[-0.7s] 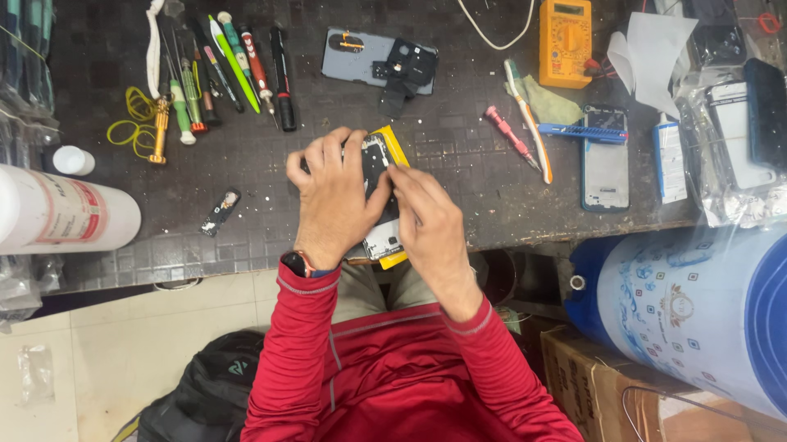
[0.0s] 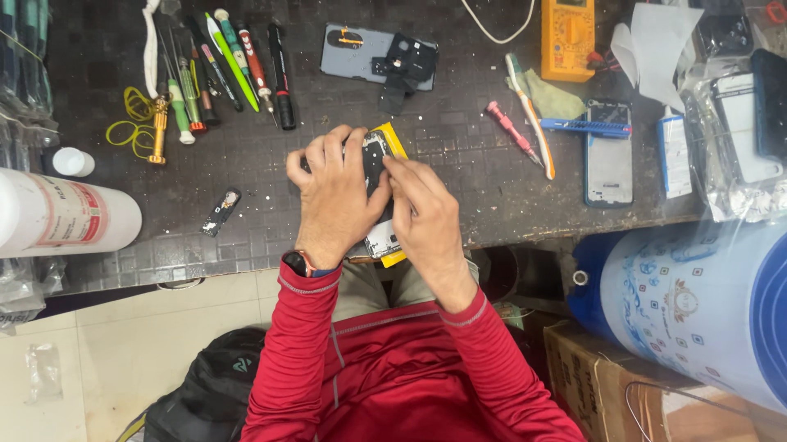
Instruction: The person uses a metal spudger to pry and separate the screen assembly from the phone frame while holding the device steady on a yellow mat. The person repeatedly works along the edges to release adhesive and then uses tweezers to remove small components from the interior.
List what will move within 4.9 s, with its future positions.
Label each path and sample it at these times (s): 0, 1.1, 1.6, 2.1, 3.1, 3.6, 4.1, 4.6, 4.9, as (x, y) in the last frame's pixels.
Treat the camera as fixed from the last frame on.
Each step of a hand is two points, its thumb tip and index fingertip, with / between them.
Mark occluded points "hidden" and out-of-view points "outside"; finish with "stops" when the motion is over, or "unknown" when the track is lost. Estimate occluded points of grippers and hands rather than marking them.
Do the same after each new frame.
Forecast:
metal tweezers: hidden hidden hidden hidden (444, 276) (445, 286) (445, 273) (441, 274) (431, 254)
right hand: (398, 185)/(390, 162) (400, 192)/(391, 170) (397, 196)/(389, 172) (394, 200)/(386, 176) (433, 263)/(440, 261) (435, 269)/(441, 267) (436, 256)/(443, 259) (432, 255)/(439, 257) (424, 240)/(429, 240)

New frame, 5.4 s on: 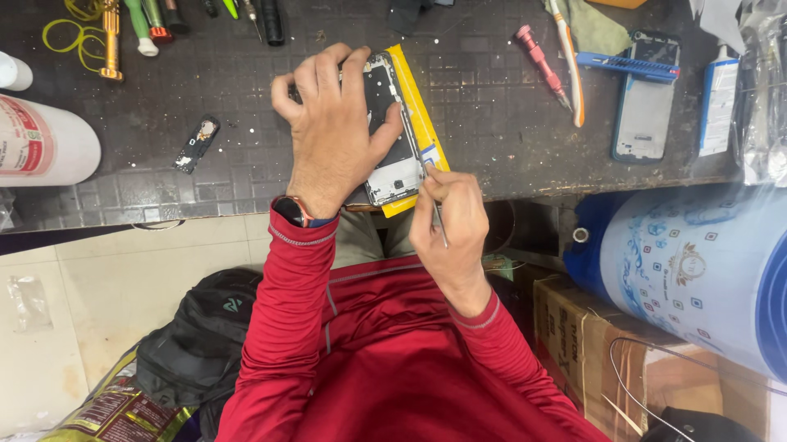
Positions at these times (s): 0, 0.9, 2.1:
metal tweezers: (435, 207) (504, 166) (525, 154)
left hand: (397, 108)/(361, 50) (402, 105)/(393, 65) (429, 140)/(409, 138)
right hand: (428, 193)/(434, 191) (511, 167)/(501, 161) (545, 152)/(520, 152)

